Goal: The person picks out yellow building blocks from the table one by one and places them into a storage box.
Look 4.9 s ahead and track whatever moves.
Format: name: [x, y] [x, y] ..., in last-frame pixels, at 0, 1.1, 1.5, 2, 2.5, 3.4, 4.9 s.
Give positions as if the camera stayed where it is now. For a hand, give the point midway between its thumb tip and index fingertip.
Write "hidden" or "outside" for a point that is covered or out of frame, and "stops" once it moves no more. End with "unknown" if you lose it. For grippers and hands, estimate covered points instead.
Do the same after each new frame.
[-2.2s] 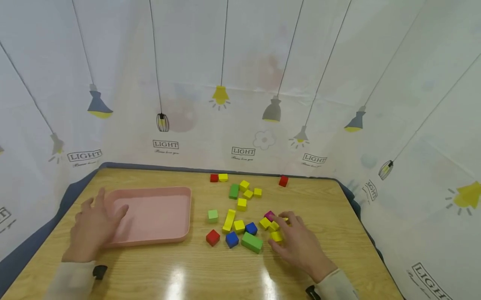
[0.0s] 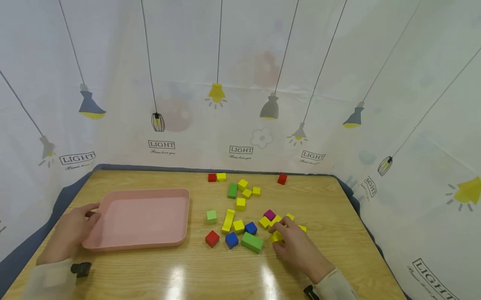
yellow cube block: [277, 237] [235, 223] [195, 225] [171, 233] stops
right hand: [270, 235] [232, 220] [194, 223] [173, 229] [182, 218] [220, 183] [218, 184]

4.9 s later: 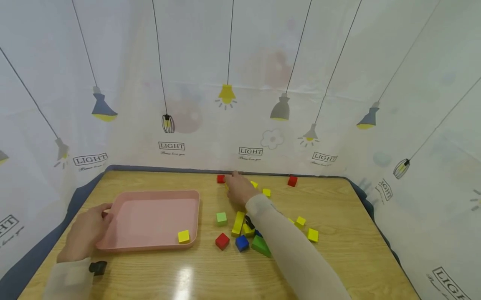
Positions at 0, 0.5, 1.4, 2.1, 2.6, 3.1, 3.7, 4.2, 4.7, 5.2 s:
yellow cube block: [227, 187] [226, 194] [179, 215] [165, 234] stops
right hand: [228, 186] [226, 194] [182, 214] [168, 230] [186, 213] [219, 196] [245, 187] [251, 189] stops

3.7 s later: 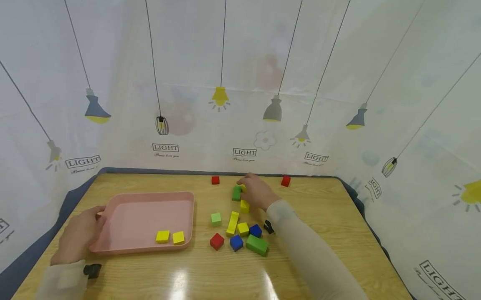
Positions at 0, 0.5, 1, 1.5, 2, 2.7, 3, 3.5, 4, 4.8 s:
yellow cube block: [243, 187] [246, 189] [246, 189] [246, 189] [236, 186] [192, 203] [177, 215] [173, 222] stops
right hand: [239, 188] [245, 189] [245, 190] [245, 190] [235, 186] [194, 201] [180, 214] [175, 219] [181, 215] [212, 202]

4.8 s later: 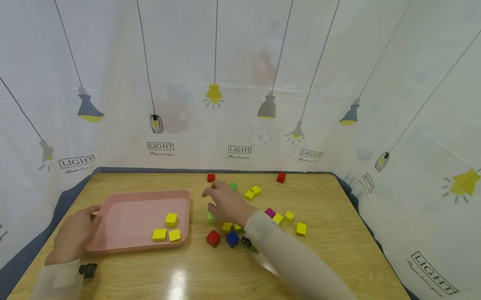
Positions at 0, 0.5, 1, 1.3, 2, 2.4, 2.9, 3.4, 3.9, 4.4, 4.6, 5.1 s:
yellow cube block: [240, 203] [240, 203] [240, 200] [240, 201] [240, 201] [240, 202] [231, 196] [203, 201] [180, 213] [178, 222] stops
right hand: [208, 200] [230, 196] [237, 200] [237, 201] [238, 200] [238, 201] [229, 195] [202, 199] [180, 212] [183, 214] [191, 210] [217, 205]

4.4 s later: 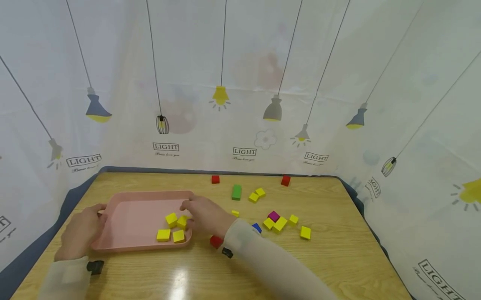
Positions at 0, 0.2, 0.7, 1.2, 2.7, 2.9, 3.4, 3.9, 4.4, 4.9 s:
yellow cube block: [242, 227] [242, 227] [242, 227] [242, 227] [243, 224] [243, 223] [236, 214] [206, 207] [157, 220] [137, 238]
right hand: [188, 215] [195, 211] [221, 207] [237, 219] [238, 223] [238, 222] [232, 213] [203, 206] [159, 218] [140, 233]

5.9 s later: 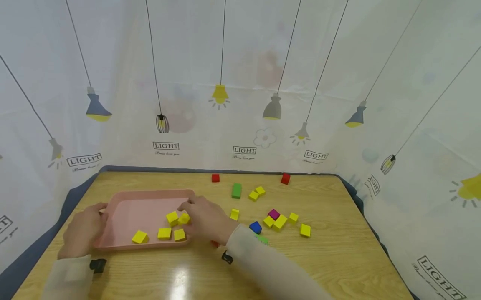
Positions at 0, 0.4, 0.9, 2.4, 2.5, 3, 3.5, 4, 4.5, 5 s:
long yellow block: [234, 215] [234, 215] [234, 215] [232, 218] [232, 218] [225, 210] [202, 207] [170, 211] [153, 222] [155, 222]
right hand: [184, 217] [211, 210] [228, 212] [229, 215] [229, 214] [222, 207] [200, 205] [170, 208] [157, 224] [155, 219]

